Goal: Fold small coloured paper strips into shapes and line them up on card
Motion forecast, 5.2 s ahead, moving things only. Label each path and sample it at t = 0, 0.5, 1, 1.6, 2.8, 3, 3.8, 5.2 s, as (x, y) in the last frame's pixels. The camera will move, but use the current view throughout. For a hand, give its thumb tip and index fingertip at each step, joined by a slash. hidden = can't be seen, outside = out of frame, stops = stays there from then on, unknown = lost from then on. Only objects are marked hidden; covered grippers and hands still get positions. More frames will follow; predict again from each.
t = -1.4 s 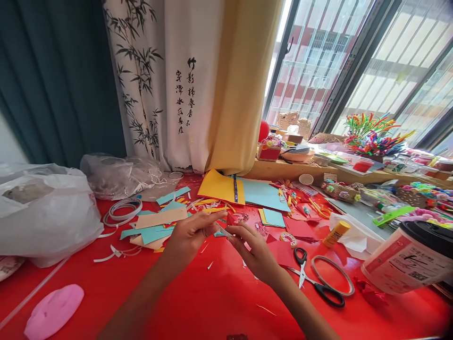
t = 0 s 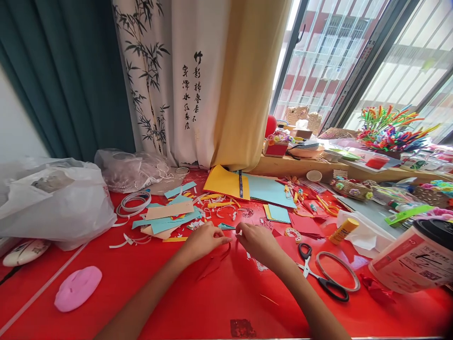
red folded paper strip: (218, 257) (229, 234) (238, 229) (230, 228) (231, 228) (231, 227) (231, 228) (234, 223)
left hand: (230, 237)/(224, 242) (228, 225)/(231, 233) (227, 224)/(228, 227) (226, 228)/(229, 224) (229, 228)/(227, 229) (229, 229)/(229, 232) (230, 225)/(228, 232) (227, 227)/(233, 221)
right hand: (241, 234)/(238, 236) (232, 234)/(229, 238) (242, 221)/(234, 227) (233, 232)/(228, 241) (234, 231)/(227, 240) (233, 231)/(227, 241) (232, 232)/(231, 239) (239, 228)/(233, 230)

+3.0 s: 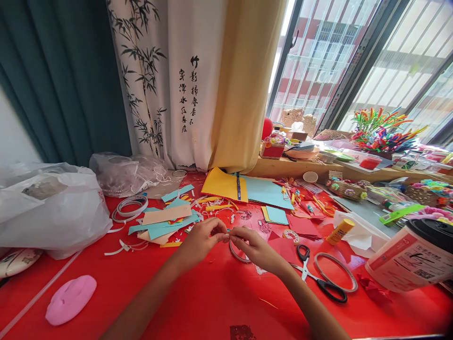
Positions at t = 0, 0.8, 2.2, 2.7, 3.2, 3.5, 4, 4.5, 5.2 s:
red folded paper strip: (229, 231) (230, 232) (233, 227) (232, 226) (232, 227) (234, 227) (232, 226) (231, 226) (230, 222)
left hand: (228, 234)/(227, 237) (228, 229)/(226, 236) (226, 231)/(232, 225) (225, 231)/(232, 229) (223, 225)/(226, 228) (211, 215)/(209, 223) (228, 228)/(231, 224) (224, 223)/(223, 223) (222, 220)/(224, 216)
right hand: (231, 235)/(226, 245) (231, 236)/(230, 243) (237, 232)/(232, 234) (237, 234)/(230, 234) (238, 233)/(232, 235) (239, 232)/(234, 236) (237, 231)/(232, 232) (242, 229)/(240, 227) (240, 220)/(237, 218)

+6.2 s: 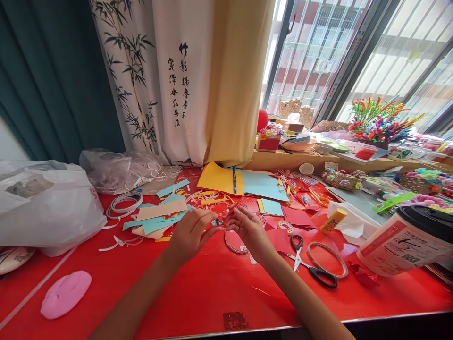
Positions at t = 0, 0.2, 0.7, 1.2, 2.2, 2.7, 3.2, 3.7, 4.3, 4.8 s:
red folded paper strip: (229, 214) (233, 209) (232, 210) (230, 206) (224, 202) (223, 204) (220, 204) (221, 207) (229, 213) (224, 209)
left hand: (216, 228)/(220, 217) (219, 232)/(222, 223) (222, 236)/(224, 228) (222, 234)/(226, 227) (217, 228)/(223, 221) (220, 234)/(223, 227) (220, 224)/(218, 221) (223, 227)/(220, 229) (220, 224)/(224, 226) (219, 221)/(220, 231)
right hand: (235, 210)/(231, 210) (235, 210)/(228, 205) (234, 213)/(230, 205) (231, 218)/(227, 207) (226, 224)/(220, 220) (225, 226)/(221, 227) (227, 224)/(222, 228) (226, 227)/(222, 233) (224, 230)/(223, 232) (228, 230)/(226, 240)

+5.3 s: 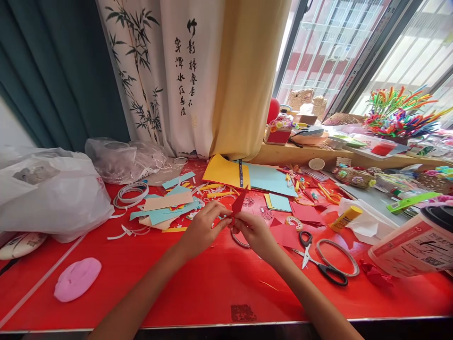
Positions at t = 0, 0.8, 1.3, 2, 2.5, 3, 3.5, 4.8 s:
red folded paper strip: (238, 204) (234, 214) (230, 220) (227, 216) (231, 219) (223, 199) (223, 200) (245, 207)
left hand: (229, 219)/(233, 217) (225, 220)/(230, 216) (229, 226)/(232, 224) (225, 218)/(223, 212) (229, 224)/(233, 225) (229, 214)/(226, 222) (226, 215)/(230, 215) (233, 219)/(235, 213)
right hand: (237, 220)/(235, 230) (238, 214)/(233, 214) (236, 218)/(231, 221) (237, 226)/(233, 234) (239, 229)/(236, 234) (231, 223)/(226, 221) (232, 222)/(227, 220) (242, 208)/(240, 209)

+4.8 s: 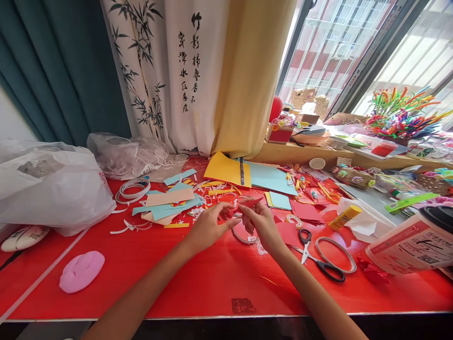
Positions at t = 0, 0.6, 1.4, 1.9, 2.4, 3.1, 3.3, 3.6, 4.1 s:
left hand: (235, 216)/(237, 210) (238, 220)/(241, 215) (236, 217)/(239, 229) (241, 228)/(240, 237) (241, 228)/(238, 238) (236, 214)/(239, 215) (239, 225)/(243, 213) (239, 228)/(243, 223) (239, 221)/(240, 217)
right hand: (244, 205)/(241, 206) (248, 201)/(244, 209) (243, 213)/(243, 216) (237, 214)/(237, 220) (238, 213)/(237, 217) (242, 203)/(244, 212) (246, 201)/(244, 210) (245, 202)/(243, 212) (246, 200)/(244, 208)

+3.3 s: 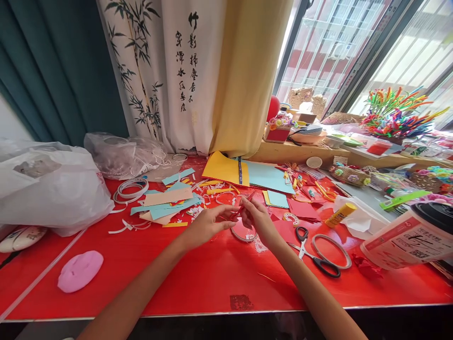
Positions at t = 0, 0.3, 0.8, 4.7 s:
red folded paper strip: (243, 205) (243, 204) (243, 207) (256, 193)
left hand: (237, 223)/(241, 211) (236, 226)/(241, 221) (236, 220)/(238, 215) (242, 181)/(248, 188)
right hand: (244, 199)/(242, 208) (243, 200)/(241, 210) (244, 199)/(242, 206) (260, 186)/(254, 195)

